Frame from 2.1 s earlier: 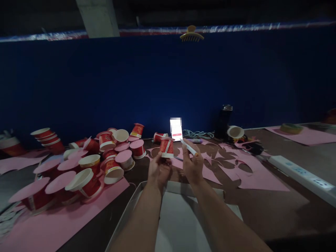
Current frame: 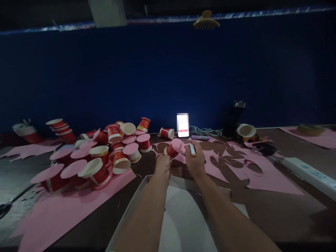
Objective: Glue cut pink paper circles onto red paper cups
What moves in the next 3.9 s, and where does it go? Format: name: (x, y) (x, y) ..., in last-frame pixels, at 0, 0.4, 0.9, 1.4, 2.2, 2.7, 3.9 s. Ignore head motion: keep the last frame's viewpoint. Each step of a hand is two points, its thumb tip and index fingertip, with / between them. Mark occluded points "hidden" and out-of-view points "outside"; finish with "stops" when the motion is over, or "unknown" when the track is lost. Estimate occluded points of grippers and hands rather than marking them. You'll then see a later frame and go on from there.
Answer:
left hand: (173, 157)/(171, 154) (173, 157)/(170, 154) (174, 155)/(171, 153) (168, 153)/(168, 147) (159, 159)/(157, 159) (156, 143)/(154, 139) (172, 145)/(169, 143)

